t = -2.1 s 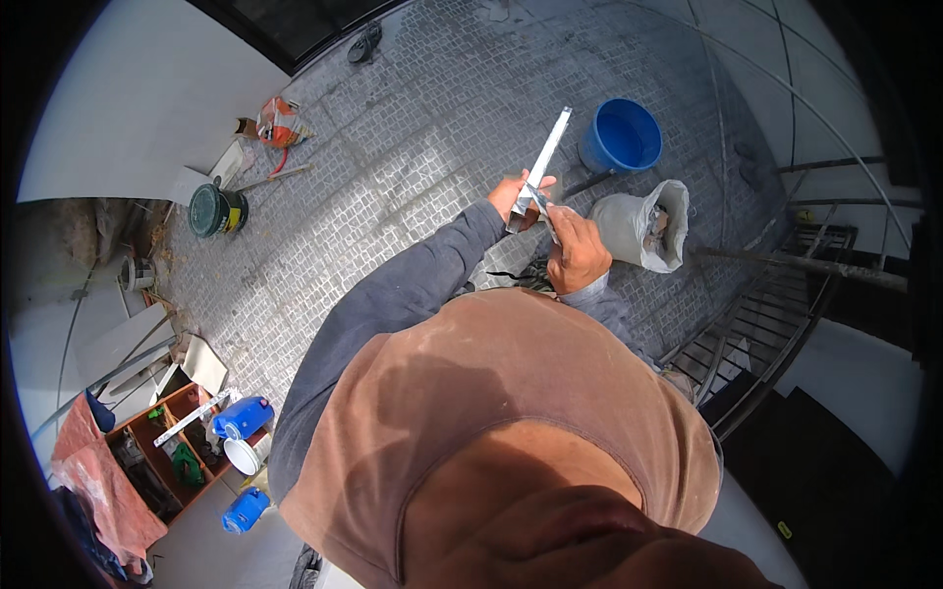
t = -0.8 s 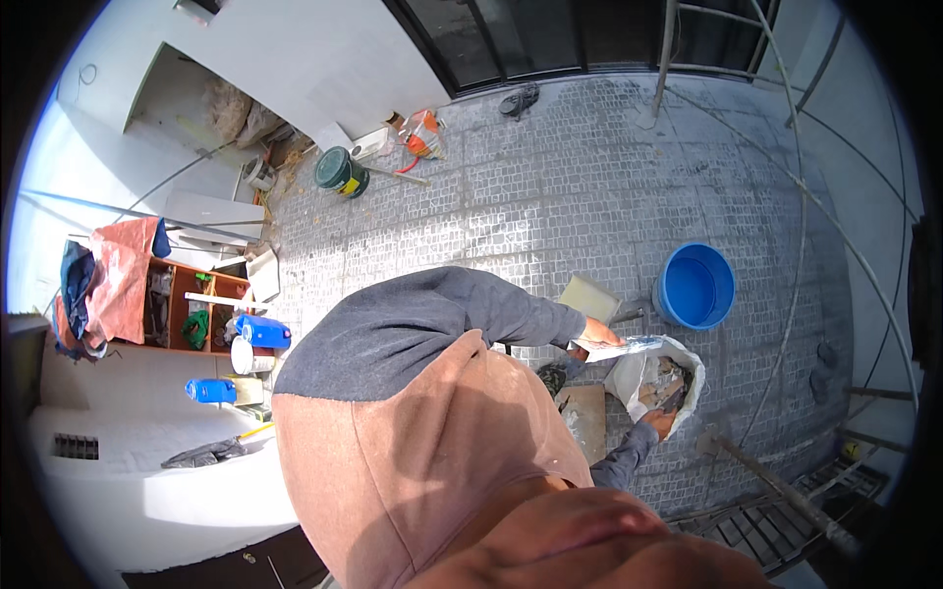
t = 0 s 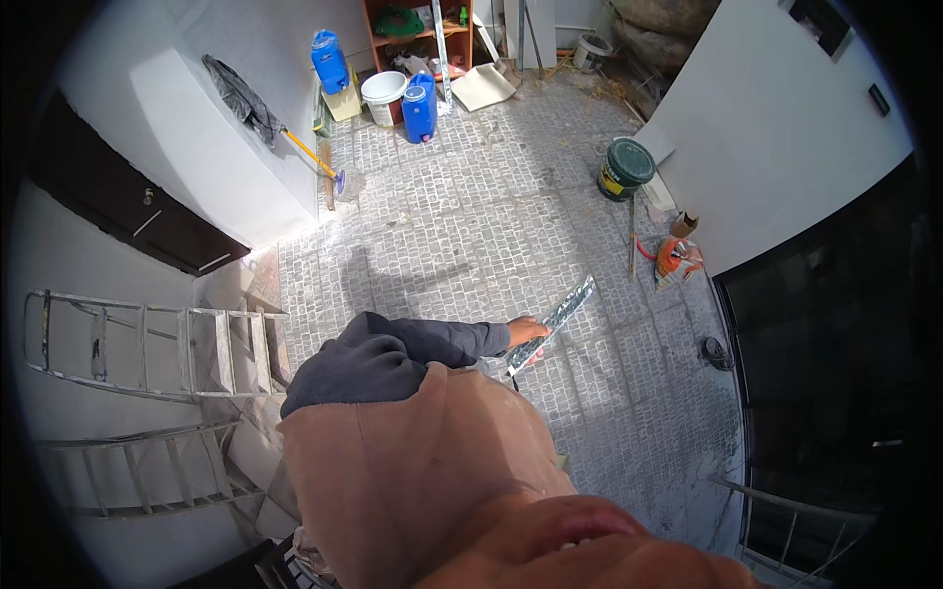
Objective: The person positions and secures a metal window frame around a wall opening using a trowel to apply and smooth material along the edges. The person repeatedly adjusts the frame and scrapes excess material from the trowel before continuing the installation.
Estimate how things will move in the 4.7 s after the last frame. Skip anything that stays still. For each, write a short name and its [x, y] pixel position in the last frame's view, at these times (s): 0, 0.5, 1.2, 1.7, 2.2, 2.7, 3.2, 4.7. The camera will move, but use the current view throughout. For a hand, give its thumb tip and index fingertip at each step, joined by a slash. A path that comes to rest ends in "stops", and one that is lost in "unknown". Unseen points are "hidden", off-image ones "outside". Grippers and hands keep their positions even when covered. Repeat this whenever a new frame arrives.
short silver metal channel strip: [551, 324] [511, 183] [494, 78] [528, 52] [486, 14] [454, 15] hidden hidden
plaster-stained steel scraper trowel: hidden hidden hidden hidden [604, 96] [576, 101] [564, 128] hidden
left hand: [549, 329]/[545, 335] [508, 192]/[501, 185] [492, 84]/[489, 92] [524, 55]/[514, 58] [497, 23]/[483, 24] [466, 24]/[452, 23] [443, 30]/[435, 29] [657, 58]/[655, 61]
right hand: [570, 432]/[583, 430] [577, 360]/[588, 361] [581, 178]/[591, 181] [557, 147]/[567, 153] [548, 100]/[553, 103] [559, 98]/[567, 102] [562, 125]/[576, 131] [655, 160]/[653, 170]

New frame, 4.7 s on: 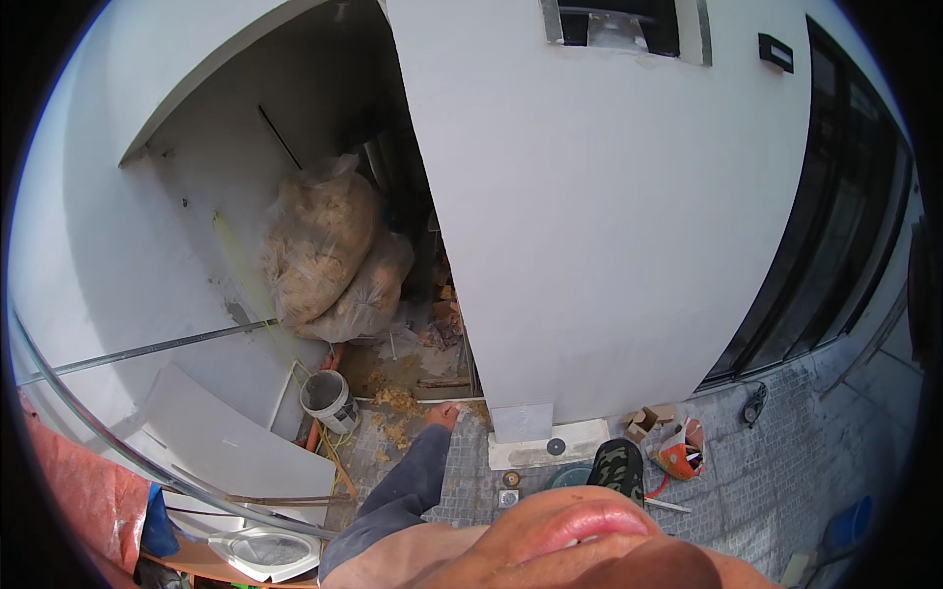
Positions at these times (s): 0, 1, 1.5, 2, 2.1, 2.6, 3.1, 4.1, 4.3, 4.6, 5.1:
plaster-stained steel scraper trowel: hidden [666, 216] [689, 107] [667, 165] [667, 174] [659, 173] [686, 13] outside outside outside outside
left hand: [457, 406]/[455, 406] outside outside outside outside outside outside outside stops
right hand: [653, 512]/[660, 515] [675, 223]/[674, 235] [694, 116]/[688, 120] [676, 174]/[669, 180] [676, 183]/[669, 189] [668, 182]/[664, 192] [694, 21]/[686, 28] outside outside outside outside

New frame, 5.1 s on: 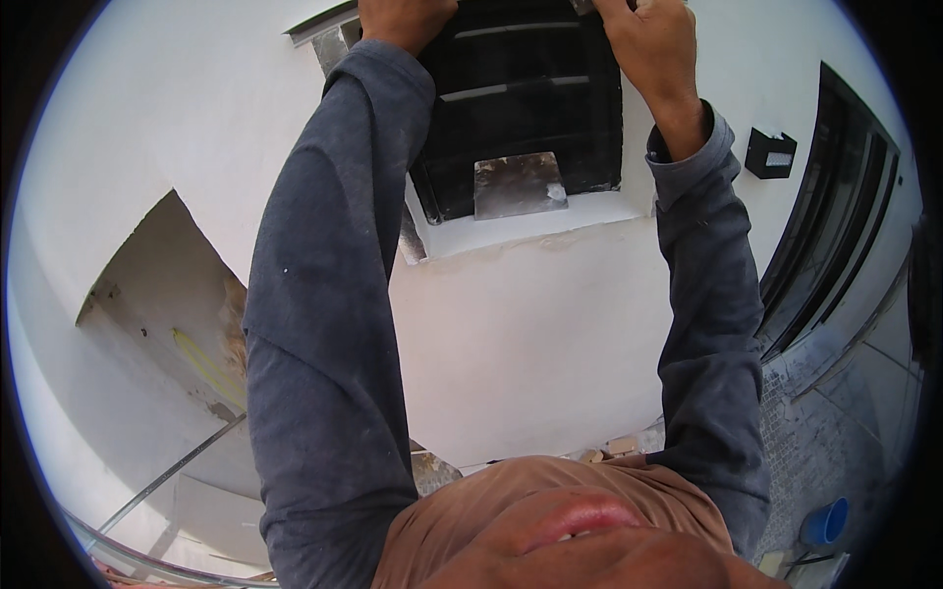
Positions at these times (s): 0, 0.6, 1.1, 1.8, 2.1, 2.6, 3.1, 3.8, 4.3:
plaster-stained steel scraper trowel: [586, 6] outside hidden hidden hidden hidden hidden hidden hidden

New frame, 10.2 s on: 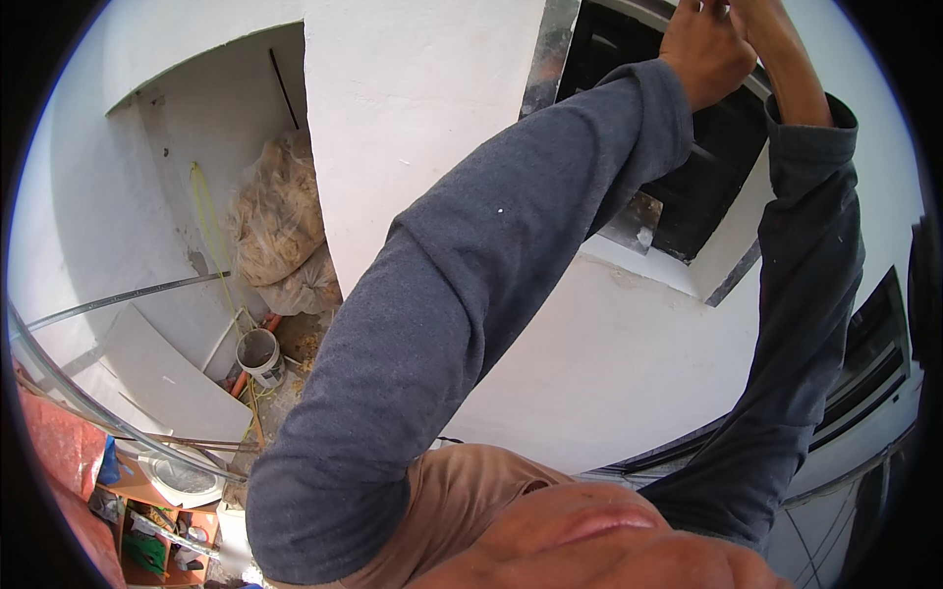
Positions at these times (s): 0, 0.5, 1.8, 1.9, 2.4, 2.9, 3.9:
left hand: [740, 43]/[731, 37] [746, 50]/[744, 38] [728, 46]/[720, 23] [735, 41]/[735, 14] [741, 47]/[742, 28] [735, 47]/[733, 37] [706, 25]/[695, 14]
right hand: outside outside outside outside outside outside [772, 135]/[768, 129]

